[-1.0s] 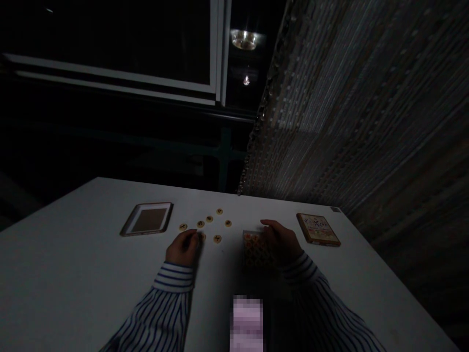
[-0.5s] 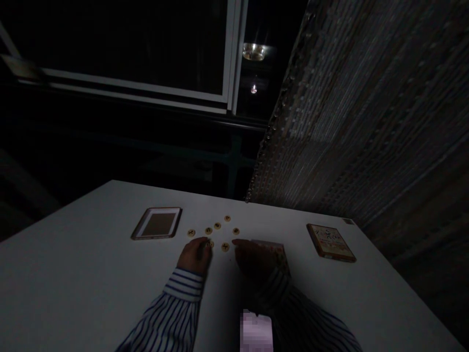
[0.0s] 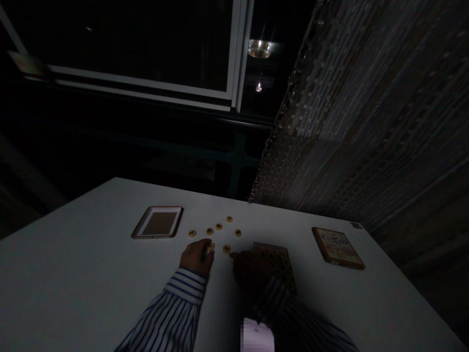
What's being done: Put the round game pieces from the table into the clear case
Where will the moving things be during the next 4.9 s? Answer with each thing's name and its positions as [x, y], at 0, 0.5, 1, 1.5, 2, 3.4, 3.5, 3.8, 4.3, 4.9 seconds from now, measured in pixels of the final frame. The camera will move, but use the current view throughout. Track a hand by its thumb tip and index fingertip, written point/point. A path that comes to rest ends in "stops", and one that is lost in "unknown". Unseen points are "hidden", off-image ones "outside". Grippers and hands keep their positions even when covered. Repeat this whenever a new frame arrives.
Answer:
round wooden game piece: [212, 246] [211, 246] [211, 244] [209, 240] [213, 242] [218, 244] [220, 247] [229, 252] [236, 252] [255, 243]
left hand: [210, 250]/[210, 240] [211, 249]/[210, 239] [212, 246]/[211, 237] [212, 242]/[207, 235] [216, 244]/[211, 236] [221, 247]/[217, 240] [223, 249]/[219, 242] [232, 255]/[227, 247] [238, 257]/[233, 249] [257, 248]/[252, 239]
right hand: [236, 264]/[230, 256] [235, 267]/[228, 260] [234, 268]/[227, 260] [234, 269]/[227, 261] [234, 269]/[227, 261] [236, 267]/[230, 260] [239, 264]/[232, 257] [254, 254]/[247, 249] [259, 249]/[253, 247] [271, 248]/[268, 247]

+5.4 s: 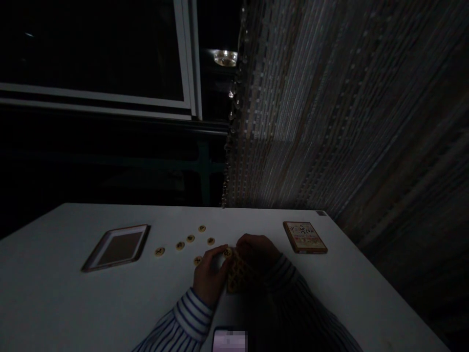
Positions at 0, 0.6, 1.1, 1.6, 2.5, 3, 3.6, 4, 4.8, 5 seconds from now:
round wooden game piece: [229, 252] [228, 257] [228, 254] [228, 252] [227, 256] [229, 256] [249, 245] hidden hidden hidden
left hand: [228, 259]/[225, 249] [229, 264]/[227, 251] [225, 259]/[224, 253] [224, 258]/[226, 254] [224, 257]/[224, 254] [224, 257]/[226, 254] [227, 261]/[227, 255] stops
right hand: [240, 250]/[238, 249] [233, 256]/[231, 254] [235, 255]/[233, 253] [234, 254]/[231, 254] [228, 261]/[228, 256] [229, 264]/[230, 257] [251, 254]/[248, 242] [250, 259]/[251, 255] stops

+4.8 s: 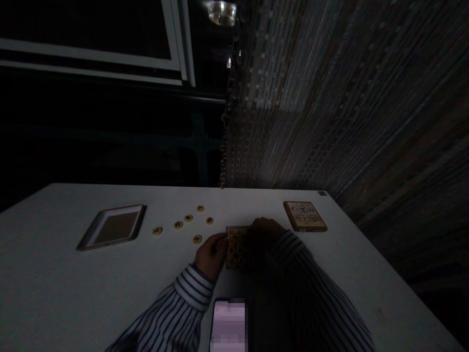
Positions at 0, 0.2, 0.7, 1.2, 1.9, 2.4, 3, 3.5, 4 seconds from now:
left hand: [226, 241]/[227, 236] [226, 242]/[227, 236] [226, 242]/[227, 236] [226, 242]/[227, 237] [226, 242]/[228, 238] [227, 242]/[228, 238] [227, 242]/[228, 238] [226, 242]/[227, 239] [230, 246]/[231, 245]
right hand: [248, 240]/[251, 236] [250, 237]/[251, 236] [251, 240]/[252, 237] [250, 241]/[251, 237] [252, 241]/[252, 238] [256, 235]/[253, 231] [261, 223]/[259, 224] stops

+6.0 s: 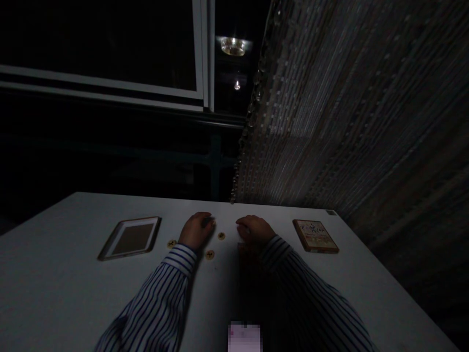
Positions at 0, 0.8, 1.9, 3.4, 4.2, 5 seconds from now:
round wooden game piece: [213, 223] [213, 224] [215, 217] [233, 241] [243, 251] [248, 252]
left hand: [213, 222]/[212, 215] [214, 224]/[216, 218] [216, 218]/[217, 211] [239, 243]/[236, 235] [243, 254]/[242, 248] [244, 253]/[244, 251]
right hand: [240, 229]/[236, 224] [235, 225]/[232, 220] [245, 227]/[241, 221] [260, 232]/[255, 226] [256, 232]/[251, 226] [253, 241]/[248, 235]

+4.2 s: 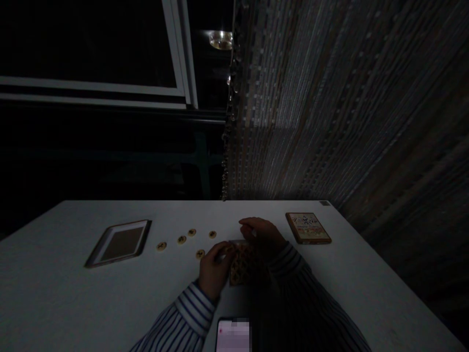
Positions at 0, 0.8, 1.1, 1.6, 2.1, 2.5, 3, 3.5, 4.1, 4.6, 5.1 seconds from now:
round wooden game piece: [232, 248] [237, 248] [232, 245] [233, 246] [232, 246] [232, 246] [233, 246] [244, 238] hidden hidden hidden
right hand: [244, 228]/[239, 222] [242, 238]/[237, 232] [241, 243]/[236, 237] [236, 247]/[233, 245] [236, 250]/[231, 244] [233, 252]/[230, 244] [233, 252]/[233, 246] [247, 247]/[245, 238] [245, 252]/[248, 251] stops

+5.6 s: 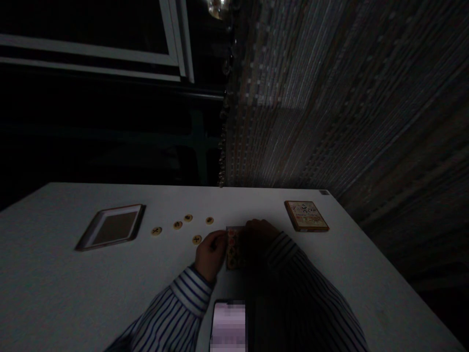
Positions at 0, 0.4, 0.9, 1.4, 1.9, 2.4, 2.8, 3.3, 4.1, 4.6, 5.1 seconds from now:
left hand: [225, 238]/[227, 233] [225, 238]/[227, 234] [225, 238]/[227, 233] [224, 238]/[227, 233] [225, 238]/[227, 234] [225, 238]/[227, 233] [225, 239]/[227, 234] [225, 238]/[227, 233] [214, 222]/[215, 212] [211, 220]/[213, 214] [217, 220]/[219, 210]
right hand: [243, 238]/[247, 238] [243, 237]/[247, 237] [243, 239]/[246, 239] [244, 240]/[245, 238] [243, 239]/[246, 239] [247, 232]/[245, 231] [247, 231]/[246, 230] [246, 226]/[246, 227] [245, 220]/[246, 223] [240, 218]/[237, 215] [239, 222]/[235, 220]

